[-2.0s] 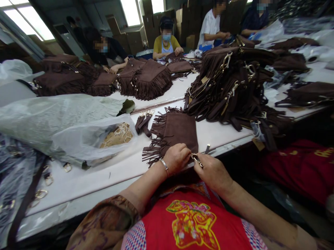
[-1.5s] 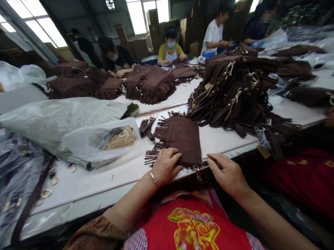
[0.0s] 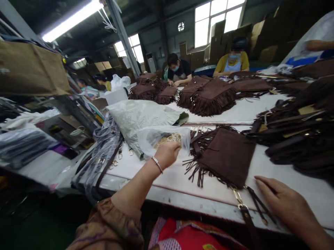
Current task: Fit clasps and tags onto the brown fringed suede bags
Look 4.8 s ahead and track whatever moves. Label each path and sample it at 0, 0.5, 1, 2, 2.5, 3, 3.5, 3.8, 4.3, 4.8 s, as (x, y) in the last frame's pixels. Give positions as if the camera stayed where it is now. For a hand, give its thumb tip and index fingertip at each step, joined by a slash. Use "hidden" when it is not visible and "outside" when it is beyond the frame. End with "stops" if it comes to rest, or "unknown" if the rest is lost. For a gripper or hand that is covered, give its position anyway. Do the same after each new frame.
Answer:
brown strap with gold clasp: (248, 221) (248, 221) (248, 221) hidden hidden hidden (256, 232) (248, 228) (225, 195) (220, 191)
kraft paper tag with string: hidden hidden (168, 140) (258, 216) (259, 229) (260, 220) hidden hidden hidden hidden
left hand: (180, 149)/(180, 150) (178, 148)/(176, 149) (171, 132)/(169, 135) (269, 189)/(251, 185) (246, 191)/(246, 193) (263, 210)/(260, 211) (249, 201)/(232, 198) (240, 193)/(232, 191) (231, 192)/(230, 195) (222, 196)/(226, 189)
right hand: (259, 184)/(256, 178) (257, 184)/(254, 179) (261, 184)/(257, 179) (249, 194)/(242, 192) (251, 198)/(246, 203) (267, 214)/(253, 191) (269, 207)/(264, 207) (261, 197)/(254, 195) (246, 189)/(240, 191) (237, 185)/(234, 188)

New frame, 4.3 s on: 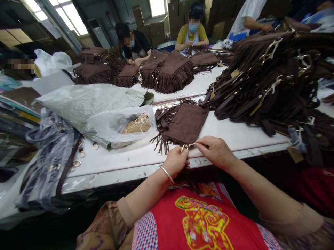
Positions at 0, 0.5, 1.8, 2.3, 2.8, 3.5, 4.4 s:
brown strap with gold clasp: (186, 154) (182, 153) (171, 141) stops
kraft paper tag with string: hidden hidden (197, 161) (198, 161) (196, 157) (201, 172) (200, 172)
left hand: (189, 151)/(189, 153) (184, 156)/(187, 150) (182, 153)/(180, 152) (181, 151)/(180, 154) (179, 158)/(180, 163) (185, 161)/(184, 165) (186, 158)/(183, 162)
right hand: (197, 144)/(195, 147) (192, 144)/(191, 147) (182, 142)/(185, 148) (181, 141)/(185, 148) (195, 155)/(188, 149) (189, 161)/(188, 161) (187, 160)/(190, 163)

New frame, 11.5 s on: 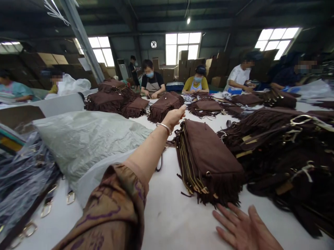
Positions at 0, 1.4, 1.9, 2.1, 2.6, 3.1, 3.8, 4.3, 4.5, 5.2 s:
stack of brown fringed bags: (210, 160) (190, 125) (195, 138) (198, 158) (205, 203) stops
brown strap with gold clasp: hidden hidden hidden hidden hidden (158, 159) outside outside outside outside
left hand: (187, 105)/(186, 112) (175, 128)/(176, 134) (189, 148)/(181, 154) (191, 170)/(182, 177) (169, 185)/(170, 181) (158, 161)/(155, 158) outside outside outside (244, 234)/(231, 219)
right hand: (251, 203)/(227, 203) (211, 135)/(212, 140) (205, 147)/(204, 146) (210, 168)/(211, 165) outside/(234, 238) outside/(232, 243) outside outside outside outside

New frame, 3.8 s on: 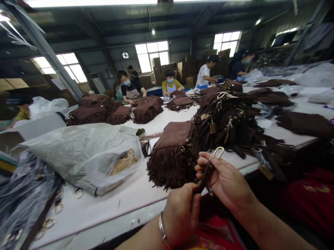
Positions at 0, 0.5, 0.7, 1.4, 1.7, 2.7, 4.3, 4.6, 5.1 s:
brown strap with gold clasp: (207, 174) (201, 175) (200, 185) (205, 160) (195, 152) (192, 153) hidden (192, 163) (192, 163)
kraft paper tag with string: hidden hidden hidden hidden hidden hidden (112, 167) (139, 168) (186, 181)
left hand: (197, 197)/(202, 194) (205, 173)/(202, 177) (198, 177)/(199, 182) (187, 152)/(182, 150) (180, 148)/(181, 148) (177, 153)/(179, 151) (113, 151)/(113, 158) (142, 160)/(142, 161) (190, 198)/(194, 199)
right hand: (208, 155)/(201, 156) (203, 180)/(199, 183) (200, 189)/(193, 181) (201, 161)/(196, 154) (191, 154)/(186, 146) (191, 155)/(189, 147) unknown

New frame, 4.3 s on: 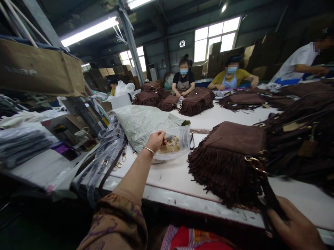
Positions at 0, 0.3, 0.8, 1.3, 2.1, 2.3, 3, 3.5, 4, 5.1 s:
brown strap with gold clasp: hidden (269, 180) (269, 180) (269, 180) (262, 170) (261, 167) (264, 160) (262, 159) (261, 158) (263, 156)
kraft paper tag with string: (164, 144) (197, 156) (256, 198) (259, 200) (268, 201) (269, 204) hidden hidden hidden hidden
left hand: (168, 132)/(167, 137) (203, 150)/(200, 150) (257, 219)/(264, 225) (261, 197)/(267, 198) (248, 157)/(251, 153) (250, 156)/(253, 154) (252, 155)/(256, 155) (252, 155)/(254, 155) (252, 156)/(253, 155) (253, 155)/(257, 155)

